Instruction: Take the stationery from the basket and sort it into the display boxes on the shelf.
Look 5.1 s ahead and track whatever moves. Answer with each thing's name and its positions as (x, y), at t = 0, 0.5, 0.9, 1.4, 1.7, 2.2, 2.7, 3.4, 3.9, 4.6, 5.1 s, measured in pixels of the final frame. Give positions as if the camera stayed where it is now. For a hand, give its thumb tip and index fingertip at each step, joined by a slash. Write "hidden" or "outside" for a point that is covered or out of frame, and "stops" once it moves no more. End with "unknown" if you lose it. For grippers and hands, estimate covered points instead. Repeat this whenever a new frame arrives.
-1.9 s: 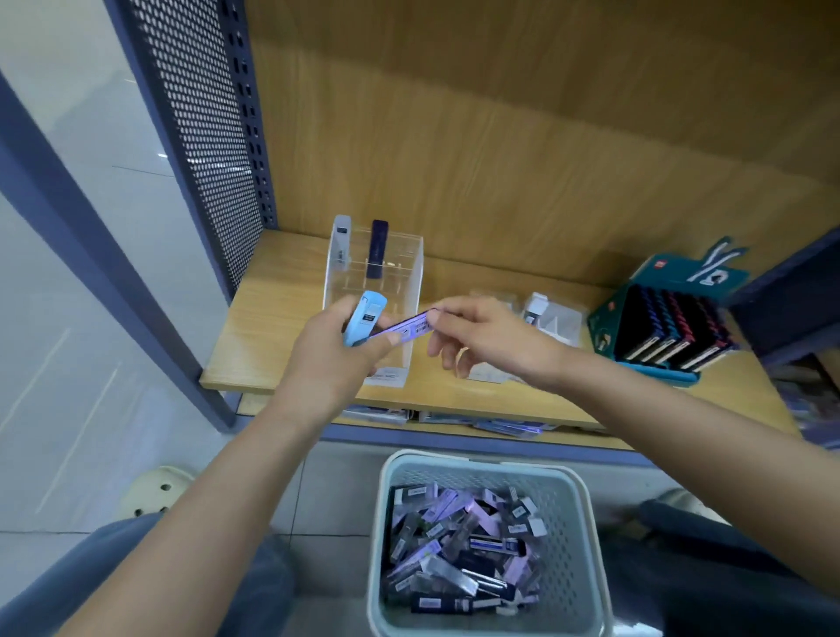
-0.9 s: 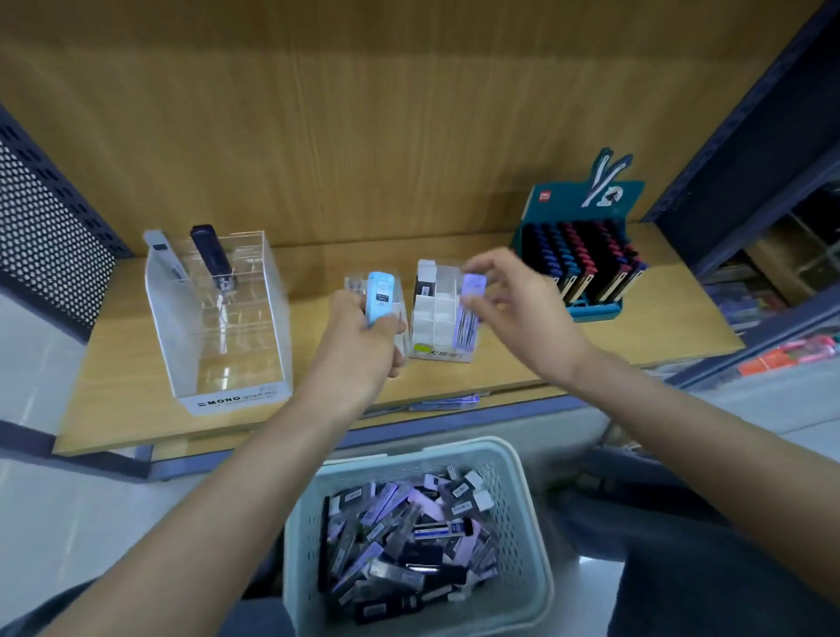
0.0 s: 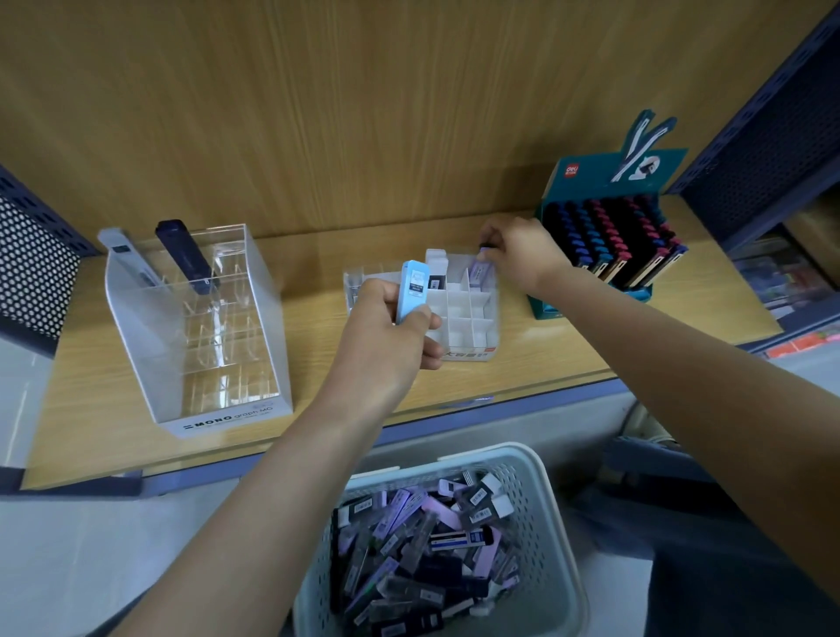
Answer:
purple lead refill case: (480, 269) (465, 250) (479, 256) (479, 267) stops
light blue lead refill case: (413, 294) (381, 288) (373, 286) (376, 289) (388, 293) (428, 331) (385, 368) (254, 230) (233, 251) stops
left hand: (419, 299)/(424, 294) (389, 293)/(391, 286) (379, 289)/(378, 281) (383, 293)/(381, 285) (393, 298)/(399, 292) (431, 341)/(420, 318) (392, 349)/(385, 351) (160, 303)/(167, 259) (196, 305)/(194, 272) (192, 316)/(193, 270) (314, 484)/(320, 460)
right hand: (482, 251)/(482, 242) (470, 221)/(468, 217) (479, 227)/(478, 224) (477, 250)/(473, 243) (472, 266)/(468, 244) (439, 325)/(434, 325) (400, 375)/(393, 372) (256, 225)/(251, 223) (231, 231)/(222, 232) (236, 239)/(222, 186) (467, 512)/(436, 472)

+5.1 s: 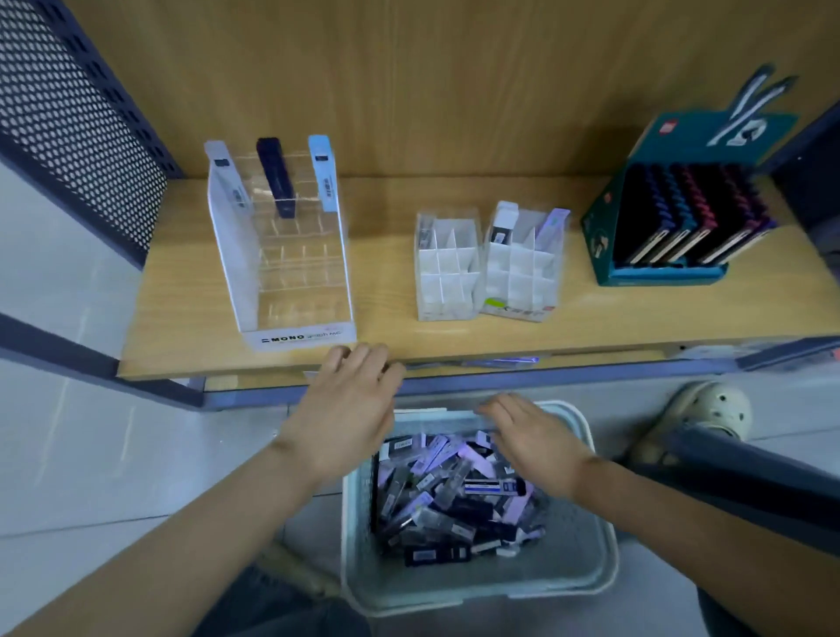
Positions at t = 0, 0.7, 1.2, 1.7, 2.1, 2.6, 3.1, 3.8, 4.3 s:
black-capped blue striped lead case: hidden (476, 485) (476, 485) (476, 485) (476, 485) (476, 485) (461, 480) (482, 467) (474, 456)
navy lead refill case: hidden hidden hidden hidden (498, 518) (498, 518) (471, 498) (512, 510) (537, 599)
pink lead refill case: hidden hidden hidden hidden hidden (475, 462) (476, 462) (471, 475) (454, 477)
white-capped dark lead case: hidden hidden hidden (475, 502) (459, 513) (420, 510) (402, 496) (402, 518) (418, 539)
slim clear lead case: hidden hidden (437, 477) (464, 477) (450, 476) (408, 467) (400, 478) (397, 504) (400, 518)
left hand: (375, 408)/(382, 387) (452, 529)/(450, 496) (442, 530)/(434, 492) (456, 495)/(469, 504) (458, 483)/(470, 496) (420, 472)/(430, 481) (426, 490)/(418, 488) (427, 509)/(420, 512) (438, 509)/(437, 494)
right hand: (507, 462)/(482, 419) (516, 480)/(513, 434) (520, 478)/(499, 456) (482, 477)/(479, 467) (460, 487)/(474, 474) (482, 527)/(482, 471) (472, 507)/(477, 480) (478, 493)/(498, 469) (466, 495)/(473, 476)

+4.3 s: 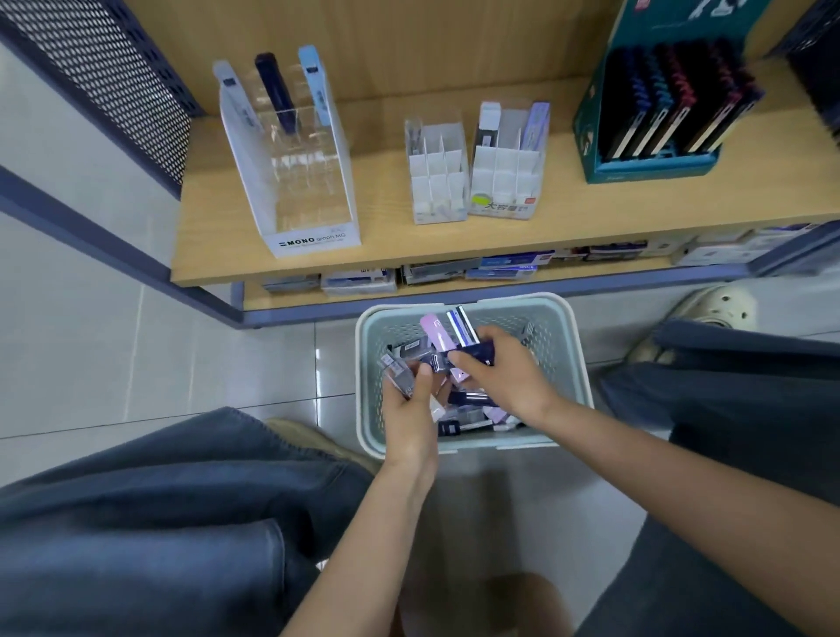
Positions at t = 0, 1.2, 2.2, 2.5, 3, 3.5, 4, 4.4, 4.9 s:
black-capped blue striped lead case: (461, 328) (308, 150) (249, 149) stops
navy lead refill case: (466, 356) (158, 201) (120, 187) (147, 191) (198, 200) (239, 64) (266, 93) stops
pink lead refill case: (441, 341) (184, 207) (169, 196) (181, 196) (211, 209) (210, 188) (212, 191) (216, 191) (284, 128)
white-capped dark lead case: (412, 389) (130, 199) (120, 185) (134, 184) (173, 187) (178, 180) (181, 181) (182, 177) (207, 180)
slim clear lead case: (396, 373) (104, 177) (101, 170) (115, 168) (157, 171) (162, 165) (165, 167) (167, 161) (203, 161)
left hand: (427, 365)/(428, 357) (151, 180)/(152, 156) (141, 172)/(137, 155) (145, 169)/(158, 154) (181, 166)/(189, 164) (184, 164)/(187, 154) (187, 168)/(191, 160) (192, 163)/(193, 152) (220, 164)/(234, 167)
right hand: (450, 353)/(458, 342) (324, 148)/(330, 131) (246, 130)/(238, 116) (205, 95)/(216, 111) (207, 175)/(201, 178) (253, 39)/(262, 27) (271, 73)/(272, 57) (211, 92)/(229, 125) (293, 98)/(285, 97)

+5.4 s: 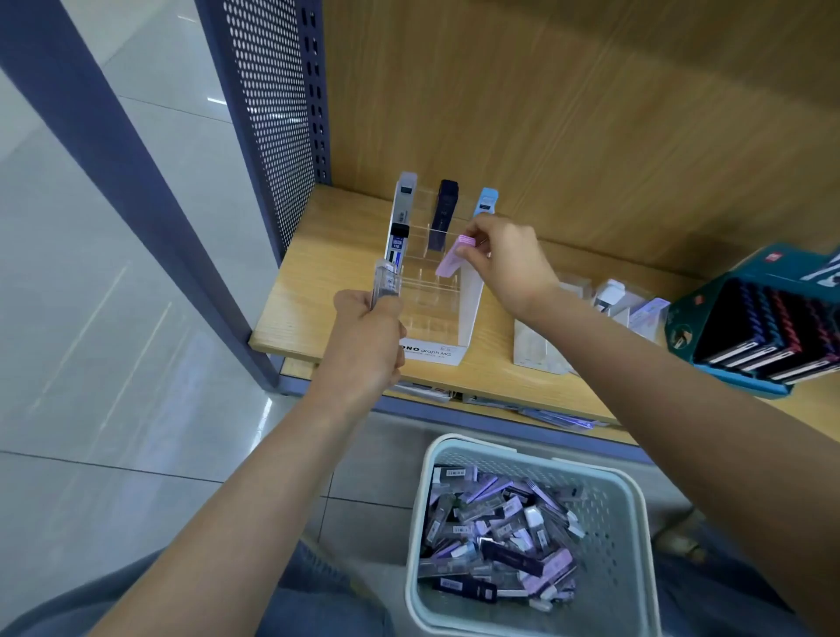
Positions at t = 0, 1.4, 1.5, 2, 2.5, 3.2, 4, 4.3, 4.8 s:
white-capped dark lead case: (385, 289) (427, 318) (437, 317) (487, 393) (636, 292) (612, 298) stops
slim clear lead case: (385, 276) (406, 286) (402, 280) (462, 304) (485, 308) (524, 321) (545, 382) (587, 408) (567, 285)
left hand: (390, 292)/(388, 299) (394, 296)/(409, 304) (387, 289)/(404, 298) (459, 301)/(466, 325) (478, 303)/(492, 321) (521, 318)/(525, 326) (546, 372)/(546, 367) (587, 399)/(583, 376) (531, 391)/(539, 364)
right hand: (465, 242)/(461, 244) (430, 301)/(420, 309) (442, 307)/(439, 309) (473, 408)/(472, 356) (646, 279)/(645, 278) (623, 294)/(620, 279) (548, 388)/(553, 358) (576, 398)/(582, 381) (581, 279)/(582, 271)

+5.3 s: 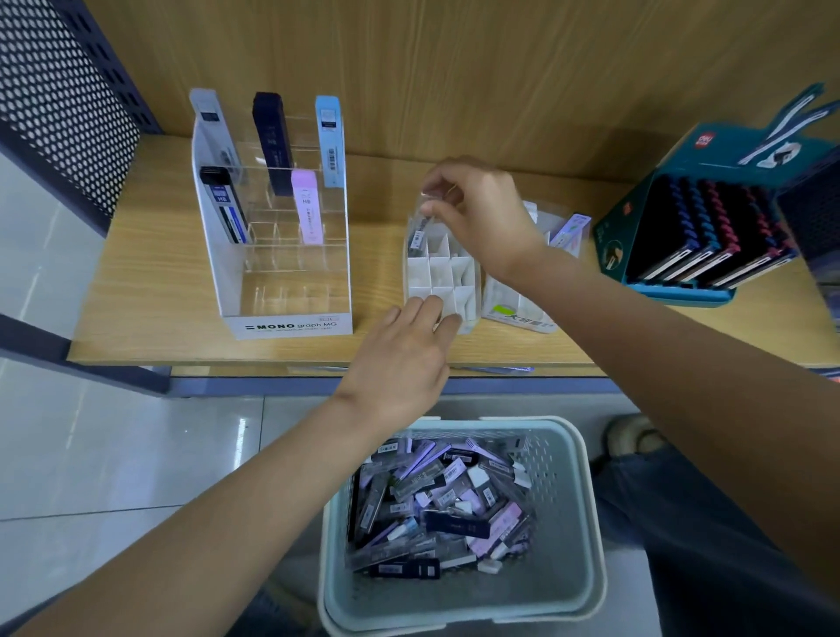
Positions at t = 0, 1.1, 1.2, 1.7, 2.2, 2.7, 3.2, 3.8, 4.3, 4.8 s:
navy lead refill case: (457, 524) (457, 524) (457, 524) (452, 522) (446, 519) (467, 485) (481, 465) (494, 447) (434, 448) (363, 270)
white-capped dark lead case with barcode: hidden hidden hidden hidden hidden hidden (451, 467) (448, 445) (395, 442) (271, 316)
white-capped lead case: hidden hidden hidden hidden (405, 524) (419, 491) (431, 513) (351, 487) (307, 453) (162, 299)
slim clear lead case: hidden hidden hidden hidden hidden (444, 528) (423, 504) (385, 462) (345, 421) (198, 261)
left hand: (425, 367)/(438, 329) (421, 392)/(444, 354) (413, 448)/(434, 412) (406, 543)/(392, 500) (413, 536)/(401, 519) (436, 484)/(455, 483) (465, 503)/(469, 498) (399, 485)/(409, 465) (380, 443)/(369, 413) (232, 294)/(224, 250)
right hand: (424, 204)/(421, 193) (508, 280)/(495, 261) (525, 362)/(514, 350) (461, 533)/(455, 486) (471, 520)/(465, 493) (465, 503)/(467, 488) (466, 474)/(463, 481) (466, 458)/(457, 458) (407, 472)/(408, 458) (364, 266)/(359, 270)

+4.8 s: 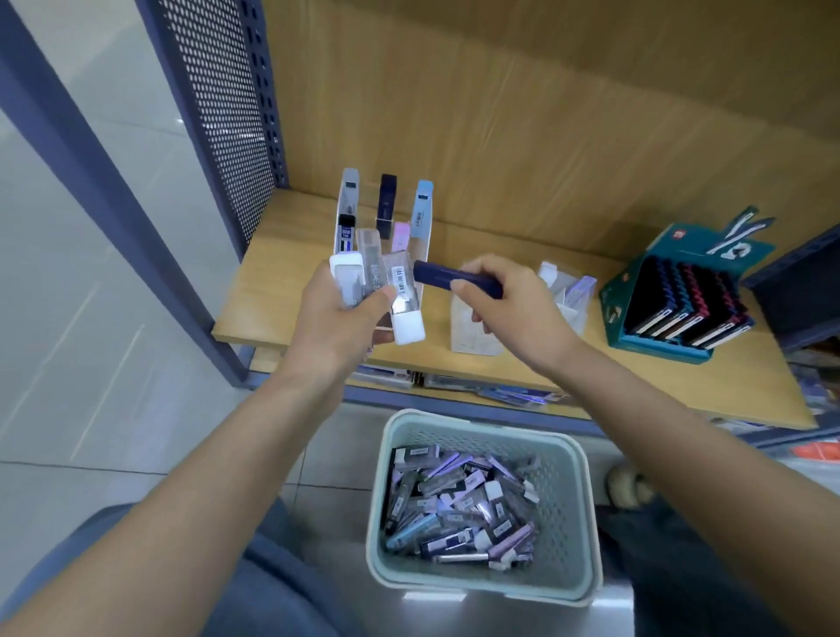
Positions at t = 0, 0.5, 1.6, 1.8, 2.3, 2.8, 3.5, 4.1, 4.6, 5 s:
navy lead refill case: (457, 280) (402, 198) (382, 207) stops
white-capped dark lead case with barcode: (403, 298) (360, 264) (342, 259) (344, 261) (347, 261) (377, 269) (560, 276) (550, 275) (545, 275) (554, 264)
white-capped lead case: (348, 280) (321, 258) (310, 258) (314, 259) (316, 260) (341, 266) (426, 287) (452, 294) (456, 300) (467, 307)
slim clear lead case: (371, 261) (340, 240) (328, 241) (331, 242) (333, 243) (361, 249) (444, 277) (471, 286) (476, 284) (489, 305)
left hand: (389, 281)/(382, 259) (355, 254)/(348, 237) (342, 253)/(338, 237) (344, 255)/(340, 238) (347, 253)/(341, 237) (373, 266)/(367, 246) (454, 292)/(449, 277) (479, 300)/(476, 287) (483, 305)/(480, 294) (499, 317)/(503, 302)
right hand: (456, 278)/(454, 280) (417, 192)/(412, 177) (397, 184)/(386, 182) (393, 188)/(385, 185) (390, 187)/(391, 180) (379, 294)/(381, 284) (573, 269)/(579, 264) (560, 272)/(558, 263) (553, 275)/(549, 272) (490, 295)/(483, 312)

